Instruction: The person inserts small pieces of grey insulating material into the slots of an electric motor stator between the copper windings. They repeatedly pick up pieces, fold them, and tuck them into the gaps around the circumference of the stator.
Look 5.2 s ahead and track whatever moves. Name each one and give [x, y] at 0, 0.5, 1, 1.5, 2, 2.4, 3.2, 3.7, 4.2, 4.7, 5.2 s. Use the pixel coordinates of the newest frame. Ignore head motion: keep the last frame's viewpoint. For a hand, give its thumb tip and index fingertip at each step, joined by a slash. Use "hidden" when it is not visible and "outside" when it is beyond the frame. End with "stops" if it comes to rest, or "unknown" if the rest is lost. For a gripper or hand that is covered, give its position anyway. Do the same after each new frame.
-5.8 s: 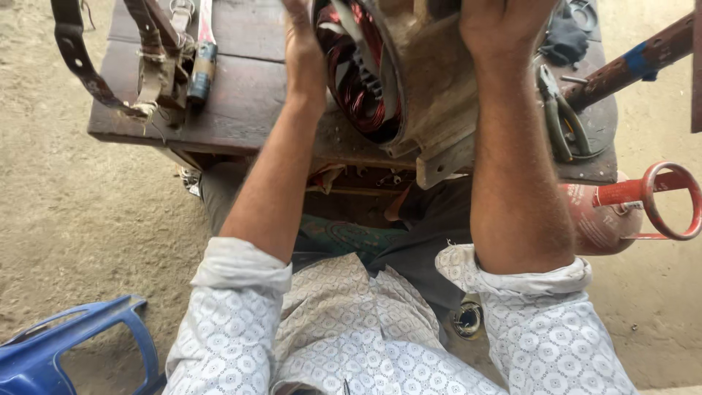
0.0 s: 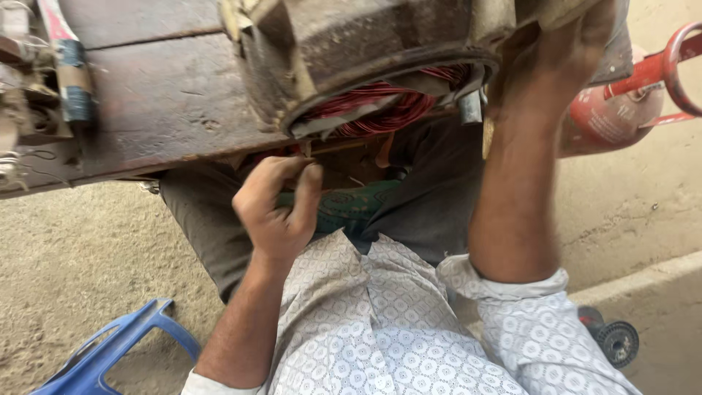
motor stator with copper windings: [367, 53] [365, 36] stops
left hand: [316, 161]/[312, 160] [369, 166]/[360, 143] [362, 142]/[358, 95] [355, 148]/[358, 94] [343, 155]/[344, 160] [356, 149]/[360, 165] [348, 162]/[352, 178] [342, 162]/[347, 160] [339, 174]/[347, 193] [345, 172]/[350, 184] [352, 173]/[347, 174]
right hand: outside [393, 156]/[384, 141] [386, 142]/[378, 144] [378, 147]/[368, 149] [367, 173]/[361, 174] [380, 134]/[377, 113] [365, 165]/[370, 175] [376, 152]/[378, 141] [369, 154]/[379, 153] [359, 143]/[376, 152] [357, 163]/[363, 117]

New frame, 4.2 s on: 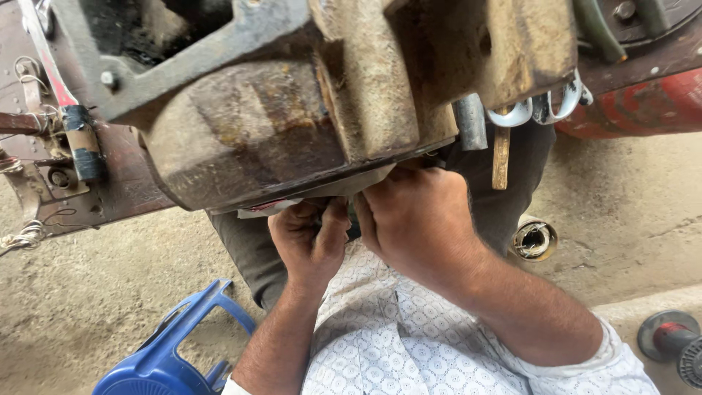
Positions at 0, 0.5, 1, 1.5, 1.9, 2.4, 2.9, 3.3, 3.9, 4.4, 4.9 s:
grey insulating paper piece: hidden hidden [324, 202] [335, 174] [343, 193] [357, 206] [353, 206] [349, 206] [377, 175] [379, 170] [382, 171]
left hand: [332, 204]/[342, 223] [340, 201]/[347, 213] [343, 206]/[341, 203] [315, 173]/[313, 175] [337, 208]/[326, 196] [336, 193]/[345, 196] [321, 213]/[331, 215] [322, 204]/[330, 205] [327, 197]/[328, 209] [328, 188]/[337, 192] [321, 188]/[326, 186]
right hand: [355, 191]/[367, 187] [346, 177]/[365, 185] [338, 205]/[334, 163] [316, 193]/[337, 151] [321, 219]/[343, 171] [363, 208]/[370, 152] [370, 209]/[375, 206] [363, 188]/[355, 185] [392, 179]/[387, 176] [383, 176]/[374, 173] [377, 180]/[365, 173]

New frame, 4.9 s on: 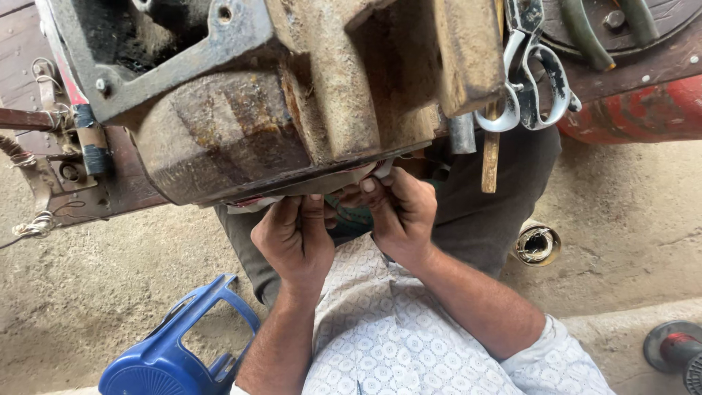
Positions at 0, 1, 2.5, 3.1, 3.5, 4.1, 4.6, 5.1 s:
motor stator with copper windings: [285, 82] [285, 82] [285, 82] [285, 82] [285, 82] [285, 82] [321, 92] [348, 80]
grey insulating paper piece: [373, 173] [336, 200] [355, 187] [380, 179] [378, 181] [388, 182] [381, 189] hidden
left hand: [314, 189]/[320, 186] [324, 197]/[321, 215] [344, 224]/[314, 209] [349, 201]/[337, 151] [345, 202]/[330, 152] [349, 227]/[326, 191] [232, 203]/[167, 78] [240, 231]/[216, 106]
right hand: [367, 181]/[356, 174] [339, 216]/[337, 206] [380, 178]/[377, 171] [374, 194]/[372, 189] [370, 177]/[361, 166] [367, 197]/[366, 179] [371, 196]/[370, 184] [379, 207]/[381, 192]

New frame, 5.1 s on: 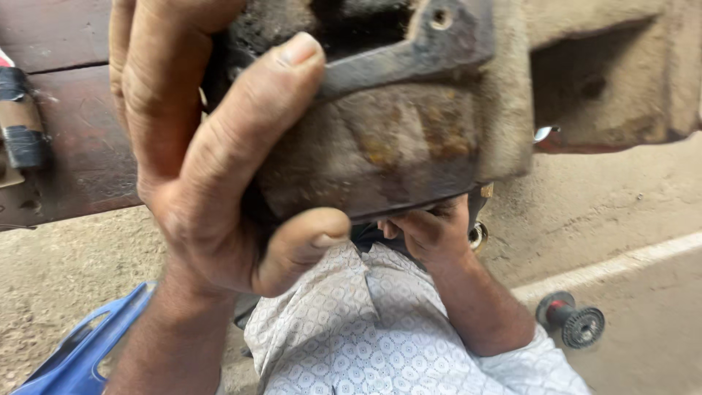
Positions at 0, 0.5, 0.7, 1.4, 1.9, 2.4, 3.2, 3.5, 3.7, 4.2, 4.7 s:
motor stator with copper windings: [422, 93] [368, 119] stops
grey insulating paper piece: hidden hidden hidden [376, 230] hidden hidden [361, 226] [356, 231] [367, 220] [396, 193] [391, 187]
left hand: [320, 246]/[297, 106] [349, 279]/[342, 268] [327, 274]/[320, 266] [321, 234]/[312, 233] [309, 246]/[305, 228] [356, 223]/[361, 217] [338, 223]/[340, 218] [335, 229]/[336, 226] [328, 230]/[324, 227] [298, 210]/[281, 213] [281, 204]/[281, 201]
right hand: [390, 211]/[392, 197] [460, 211]/[430, 159] [435, 220]/[400, 188] [404, 233]/[391, 222] [411, 212]/[415, 175] [403, 201]/[401, 193] [389, 202]/[381, 199] [387, 209]/[378, 207] [378, 207]/[375, 202] [391, 197]/[387, 182] [388, 193]/[382, 186]

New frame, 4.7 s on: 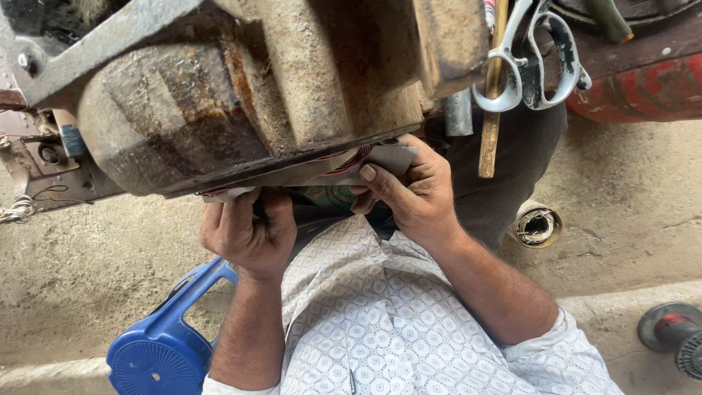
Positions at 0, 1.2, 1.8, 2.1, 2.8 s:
grey insulating paper piece: [378, 165] [347, 173] [362, 156] [363, 155] [387, 148]
left hand: [264, 184]/[265, 181] [266, 187]/[268, 184] [277, 168]/[281, 169] [319, 170]/[329, 176] [350, 161]/[362, 154]
right hand: [371, 171]/[368, 163] [359, 174]/[353, 166] [379, 154]/[380, 142] [389, 137]/[391, 128] [385, 151]/[389, 155]

